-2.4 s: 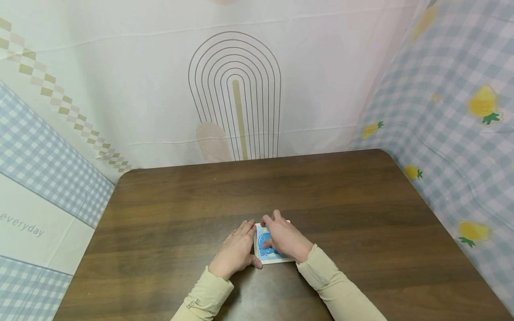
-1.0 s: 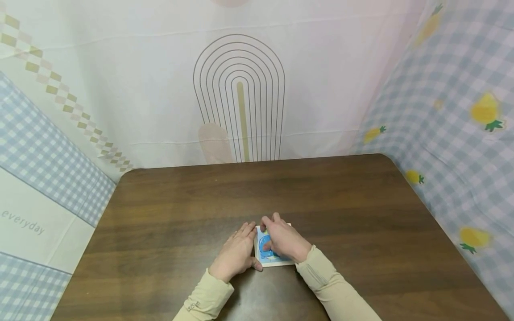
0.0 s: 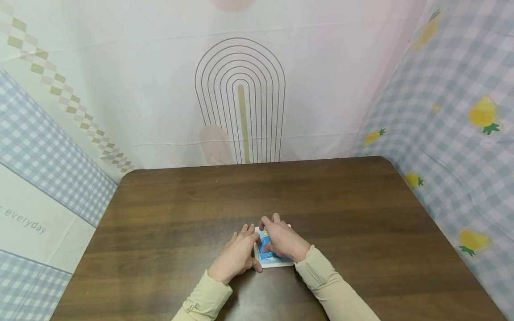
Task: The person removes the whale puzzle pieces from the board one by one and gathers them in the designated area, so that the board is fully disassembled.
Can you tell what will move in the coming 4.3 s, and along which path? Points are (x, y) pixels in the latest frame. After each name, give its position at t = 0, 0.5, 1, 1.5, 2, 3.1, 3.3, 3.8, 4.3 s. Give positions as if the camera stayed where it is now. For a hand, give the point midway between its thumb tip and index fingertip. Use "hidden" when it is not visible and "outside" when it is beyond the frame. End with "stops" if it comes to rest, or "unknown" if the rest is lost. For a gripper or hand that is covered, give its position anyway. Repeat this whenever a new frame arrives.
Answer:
light blue corner puzzle piece: (263, 235) (263, 234) (262, 234) (261, 233) (263, 231) (315, 227) (316, 228) stops
right hand: (263, 239) (263, 239) (262, 239) (264, 233) (264, 232) (318, 225) stops

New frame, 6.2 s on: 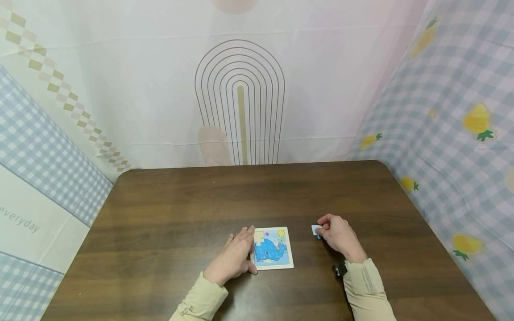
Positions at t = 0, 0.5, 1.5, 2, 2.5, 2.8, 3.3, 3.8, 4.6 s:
right hand: (319, 227) (314, 224) (279, 231) (270, 234) (271, 238) stops

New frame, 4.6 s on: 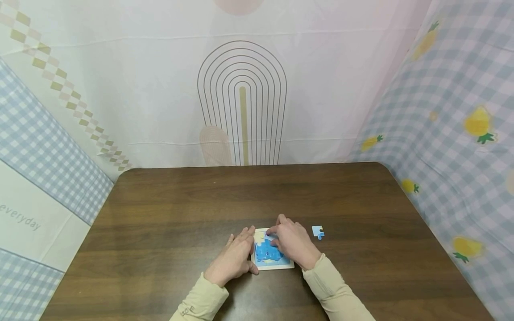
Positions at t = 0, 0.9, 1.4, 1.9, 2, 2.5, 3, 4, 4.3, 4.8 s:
puzzle piece with pink spot: (271, 236) (270, 236) (270, 235) (270, 235) (271, 235) (271, 235) (269, 235) (307, 223) (328, 222) (333, 226)
right hand: (271, 239) (270, 239) (270, 238) (270, 238) (271, 238) (271, 236) (268, 235) (307, 220) (329, 218) (336, 222)

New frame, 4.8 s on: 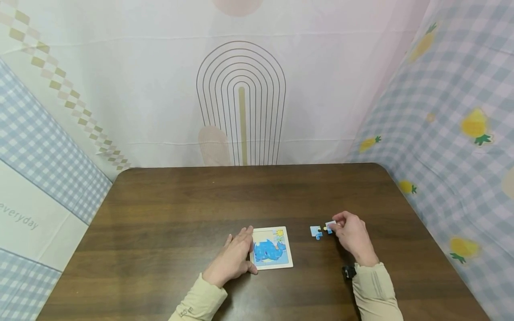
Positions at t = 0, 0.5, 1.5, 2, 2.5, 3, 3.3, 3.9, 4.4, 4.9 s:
right hand: (334, 222) (334, 225) (335, 226) (335, 226) (335, 227) (333, 222) (326, 221) (308, 223) (293, 222) (288, 226)

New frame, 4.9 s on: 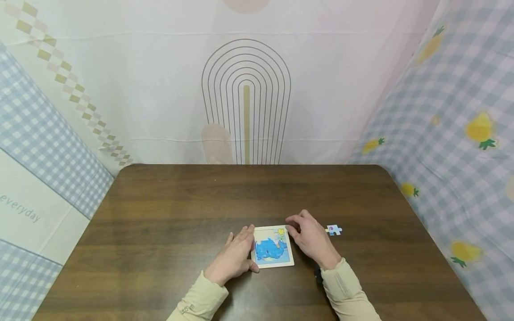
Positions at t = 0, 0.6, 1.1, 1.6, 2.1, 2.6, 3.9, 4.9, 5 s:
right hand: (289, 226) (285, 229) (283, 233) stops

